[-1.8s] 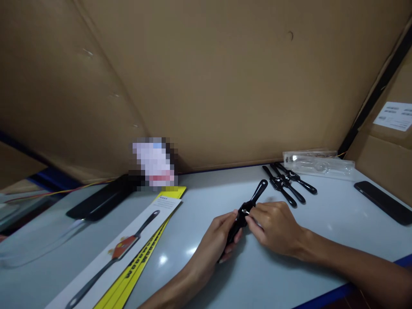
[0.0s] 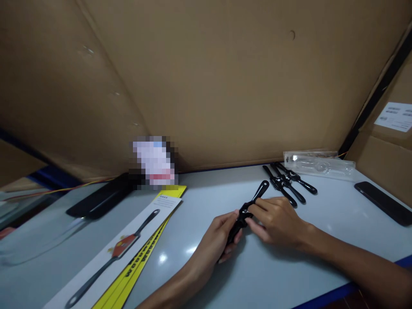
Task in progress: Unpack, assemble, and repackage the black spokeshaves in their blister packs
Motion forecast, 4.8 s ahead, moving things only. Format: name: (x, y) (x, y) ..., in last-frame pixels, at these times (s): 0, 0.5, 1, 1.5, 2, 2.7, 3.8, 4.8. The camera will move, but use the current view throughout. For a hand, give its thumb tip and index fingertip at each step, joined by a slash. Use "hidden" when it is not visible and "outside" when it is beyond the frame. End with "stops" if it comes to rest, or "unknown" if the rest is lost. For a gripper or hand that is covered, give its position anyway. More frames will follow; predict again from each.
right hand: (249, 216)/(251, 217) (251, 214)/(247, 213) (250, 209)/(256, 222) (247, 216)/(252, 219) (251, 212)/(247, 208) (249, 217)/(246, 213) (249, 209)/(253, 217) (257, 204)/(243, 205)

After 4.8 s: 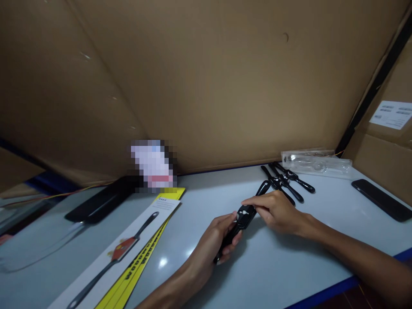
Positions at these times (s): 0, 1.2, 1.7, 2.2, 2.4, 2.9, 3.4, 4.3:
black spokeshave: (245, 216) (243, 208) (250, 211) (258, 220) (255, 200) (262, 188) stops
clear plastic blister shell: hidden hidden hidden hidden hidden hidden (312, 158) (284, 177)
left hand: (243, 210)/(237, 228) (242, 218)/(246, 199) (249, 223)/(247, 220) (245, 213)/(247, 209) (221, 199)/(226, 190) (233, 205)/(232, 202) (238, 212)/(234, 206) (238, 203)/(245, 210)
right hand: (255, 204)/(242, 206) (248, 212)/(253, 228) (256, 203)/(252, 198) (268, 218)/(268, 219) (261, 208)/(265, 213) (267, 196)/(262, 193) (321, 161)/(318, 158) (291, 164)/(283, 167)

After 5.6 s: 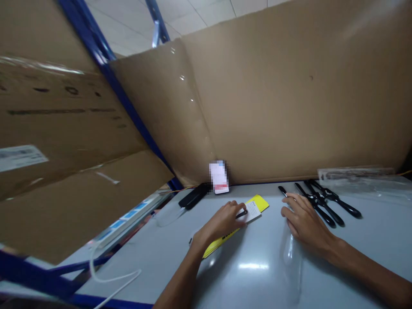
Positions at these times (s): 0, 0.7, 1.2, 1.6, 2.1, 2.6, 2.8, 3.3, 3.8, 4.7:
black spokeshave: (289, 197) (289, 197) (289, 197) (289, 197) (289, 197) (293, 203) (291, 200) (281, 177) (283, 210) (271, 216)
white printed backing card: (229, 224) (281, 197) (340, 174) (347, 199) (342, 201) stops
clear plastic blister shell: (292, 240) (275, 250) (292, 240) (272, 207) (258, 209) (262, 210) (261, 211) (264, 216) (264, 220) (270, 224)
left hand: (244, 223)/(246, 213) (290, 171)/(277, 149) (282, 221)/(275, 202) (268, 200)/(262, 199) (264, 201)/(262, 195) (261, 199)/(256, 188) (259, 199)/(255, 188) (262, 200)/(265, 195) (267, 204)/(276, 203) (273, 219)/(274, 205)
right hand: (292, 214)/(283, 216) (278, 213)/(274, 200) (333, 165)/(330, 169) (338, 193)/(344, 199) (304, 205)/(313, 209) (305, 220)/(312, 225) (301, 216)/(306, 219) (300, 193)/(302, 196) (304, 199)/(304, 202) (335, 180)/(330, 179)

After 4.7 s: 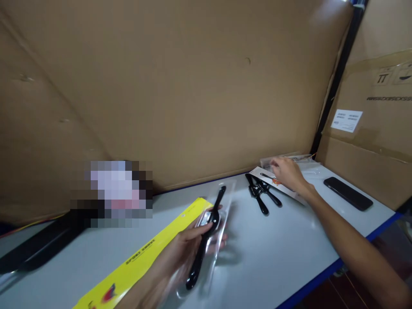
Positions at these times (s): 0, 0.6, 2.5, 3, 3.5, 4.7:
black spokeshave: (212, 223) (122, 236) hidden hidden hidden hidden
white printed backing card: (278, 184) (279, 184) hidden hidden (193, 259) hidden
clear plastic blister shell: (209, 236) (171, 227) (138, 219) (158, 236) (180, 253) hidden
left hand: (215, 225)/(216, 207) (156, 206)/(168, 203) (109, 211)/(132, 210) unknown
right hand: (273, 167)/(270, 167) (276, 191)/(283, 185) unknown

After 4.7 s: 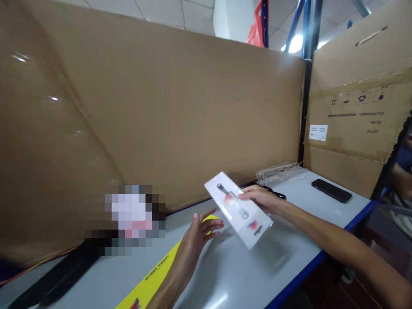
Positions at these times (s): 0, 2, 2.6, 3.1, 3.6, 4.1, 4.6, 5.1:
clear plastic blister shell: hidden (283, 170) (259, 161) (173, 224) (183, 190) (223, 207) (216, 230) (216, 231)
clear plastic blister shell: hidden (282, 170) (255, 162) (170, 225) (173, 193) (220, 208) (212, 230) (213, 232)
clear plastic blister shell: hidden (282, 172) (252, 167) (148, 249) (143, 252) stops
yellow backing card: (161, 272) (165, 265) (182, 258) (194, 254) (194, 249) (173, 258) stops
stack of yellow backing cards: (163, 276) (167, 267) (182, 263) (191, 260) (190, 254) (176, 264) stops
left hand: (202, 211)/(218, 212) (182, 254)/(185, 239) (196, 259)/(208, 244) (214, 248)/(215, 232) (212, 242)/(211, 235) (205, 215)/(208, 204) (206, 212)/(217, 202) (210, 211)/(219, 204)

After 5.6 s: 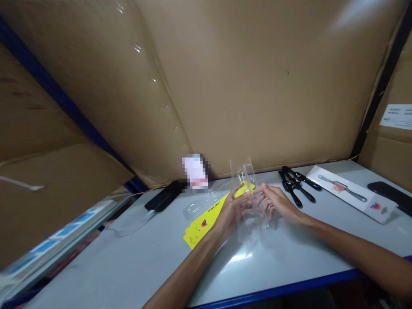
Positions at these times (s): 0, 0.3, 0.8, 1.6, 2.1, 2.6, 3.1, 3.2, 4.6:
clear plastic blister shell: (256, 196) (268, 186) (277, 182) (231, 171) (184, 175) (185, 176) (185, 177) (189, 174) (247, 200)
clear plastic blister shell: (243, 202) (241, 197) (199, 200) (206, 196) stops
yellow backing card: (216, 214) (216, 214) (216, 214) (216, 214) (216, 214) (219, 214) (222, 216) (225, 215) (267, 204)
left hand: (252, 192)/(247, 183) (236, 180)/(244, 180) (227, 195)/(217, 187) (235, 170)/(233, 161) (167, 168)/(187, 163) (169, 168)/(187, 164) (168, 168)/(187, 162) (168, 168)/(188, 163) (244, 187)/(254, 187)
right hand: (258, 186)/(253, 196) (268, 182)/(266, 187) (277, 175)/(276, 180) (265, 184)/(261, 193) (257, 202)/(253, 201) (234, 213)/(227, 207) (235, 221)/(225, 203) (235, 222)/(226, 203) (307, 180)/(308, 182)

